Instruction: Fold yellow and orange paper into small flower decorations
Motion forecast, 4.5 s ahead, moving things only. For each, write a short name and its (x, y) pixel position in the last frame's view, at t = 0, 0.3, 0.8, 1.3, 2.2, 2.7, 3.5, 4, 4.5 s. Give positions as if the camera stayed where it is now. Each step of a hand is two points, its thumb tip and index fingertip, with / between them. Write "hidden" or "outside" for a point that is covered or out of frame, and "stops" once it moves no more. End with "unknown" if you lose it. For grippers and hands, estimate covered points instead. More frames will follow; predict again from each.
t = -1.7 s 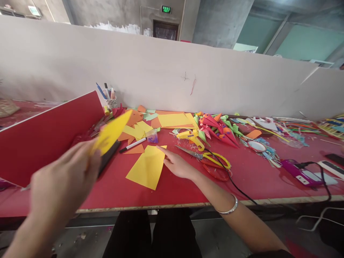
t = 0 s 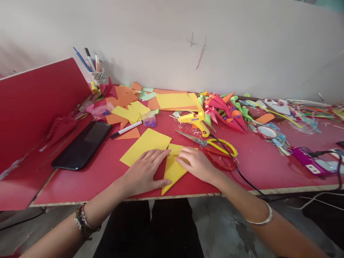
flat yellow paper sheet: (145, 147) (145, 147) (145, 147) (145, 147) (145, 147) (145, 147) (145, 147) (146, 145) (147, 138)
left hand: (170, 181)/(170, 152) (170, 180)/(171, 152) (170, 184)/(172, 152) (169, 185)/(172, 154) (164, 191)/(176, 173) (163, 191)/(175, 164) (162, 192)/(175, 162) (156, 186)/(170, 152) (178, 203)/(185, 177)
right hand: (178, 158)/(181, 163) (177, 157)/(180, 162) (178, 156)/(181, 162) (178, 156)/(182, 162) (178, 156)/(182, 162) (179, 168)/(175, 166) (193, 180)/(186, 174) (202, 170)/(197, 158) (187, 201)/(180, 180)

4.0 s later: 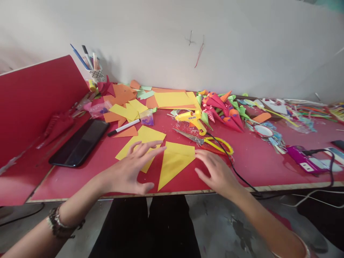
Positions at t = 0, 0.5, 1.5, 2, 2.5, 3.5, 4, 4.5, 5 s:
yellow origami paper: (175, 162) (176, 166) (172, 171) (171, 170) (172, 166) (168, 169) (171, 169) (171, 169) (170, 173)
flat yellow paper sheet: (143, 143) (143, 136) stops
left hand: (152, 183)/(166, 150) (173, 199)/(181, 174) (158, 186)/(156, 187) (156, 178)/(146, 186) (159, 184)/(173, 178) (144, 200)/(156, 180) (141, 195)/(153, 184) (144, 199)/(155, 184) (158, 178)/(164, 172)
right hand: (198, 168)/(193, 156) (182, 198)/(176, 177) (182, 184)/(178, 185) (178, 176)/(182, 179) (179, 172)/(183, 176) (173, 187)/(161, 180) (191, 194)/(182, 180) (183, 177)/(177, 159) (182, 161)/(177, 169)

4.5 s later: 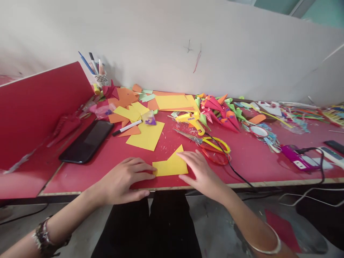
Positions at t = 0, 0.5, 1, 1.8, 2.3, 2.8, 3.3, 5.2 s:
yellow origami paper: (172, 165) (172, 168) (179, 170) (176, 173) (175, 173) (175, 172) (174, 171) (164, 154)
yellow paper strip: hidden hidden hidden (188, 168) (187, 166) (207, 167) (162, 138) (168, 140)
left hand: (147, 192)/(157, 179) (160, 172)/(166, 168) (165, 167)/(168, 161) (163, 168)/(169, 157) (163, 168)/(169, 157) (163, 167)/(169, 157) (175, 173)/(172, 155) (160, 154)/(162, 150)
right hand: (183, 173)/(178, 156) (183, 158)/(178, 165) (180, 153)/(176, 153) (185, 156)/(181, 156) (189, 166)/(185, 156) (210, 167)/(204, 162) (168, 140)/(161, 141) (171, 141)/(165, 143)

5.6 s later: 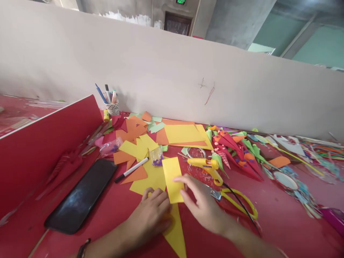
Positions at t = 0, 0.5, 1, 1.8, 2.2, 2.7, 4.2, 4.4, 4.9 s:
yellow origami paper: (174, 228) (171, 200) (178, 210) (175, 227) (173, 210) (171, 206) (168, 205) (171, 201) (171, 206)
yellow paper strip: (174, 180) (137, 134) (140, 135) stops
left hand: (169, 218)/(168, 214) (162, 210)/(162, 214) (175, 227)/(177, 229) (161, 232)/(172, 227) (161, 219)/(155, 227) (156, 209)/(151, 218) (148, 216)/(168, 201) stops
right hand: (184, 190)/(174, 181) (149, 138)/(144, 132) (184, 231)/(176, 221) (192, 231)/(184, 226) (188, 220)/(187, 223) (186, 208)/(191, 217) (177, 220)/(165, 211) (160, 250)/(152, 221) (191, 245)/(184, 219)

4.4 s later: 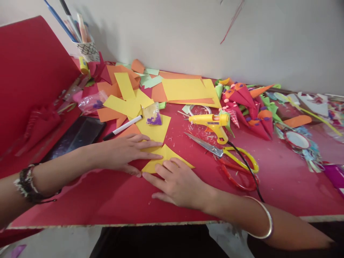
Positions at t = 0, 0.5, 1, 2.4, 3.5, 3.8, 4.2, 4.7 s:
yellow origami paper: (166, 158) (165, 163) (166, 162) (175, 151) (169, 162) stops
left hand: (140, 171)/(162, 158) (141, 171)/(163, 158) (142, 172)/(162, 147) (154, 145)/(160, 149) (154, 164)/(165, 159) (155, 164)/(163, 170) (156, 170)/(156, 173) (154, 168)/(142, 172)
right hand: (152, 198)/(144, 175) (184, 194)/(179, 173) (200, 183)/(196, 169) (189, 154)/(195, 153) (185, 165)/(181, 170) (180, 170)/(176, 164) (173, 175)/(170, 175) (174, 158)/(180, 163)

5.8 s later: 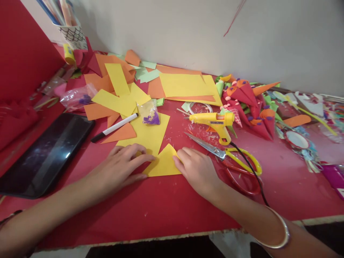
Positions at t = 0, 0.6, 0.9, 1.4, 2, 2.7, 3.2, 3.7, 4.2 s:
yellow origami paper: (166, 163) (169, 160) (169, 160) (166, 163) (167, 162) (170, 163) (169, 163) (175, 171) (172, 181)
left hand: (145, 172)/(154, 162) (155, 201)/(177, 178) (150, 207)/(175, 176) (125, 200)/(151, 179) (124, 198)/(149, 180) (123, 197)/(146, 181) (162, 173)/(159, 157) (157, 177)/(163, 176) (156, 186)/(164, 178)
right hand: (177, 155)/(181, 163) (178, 155)/(181, 162) (178, 155)/(181, 162) (178, 155)/(180, 161) (167, 197)/(161, 177) (213, 188)/(204, 175) (183, 170)/(178, 149) (185, 183)/(179, 164) (185, 185)/(180, 187)

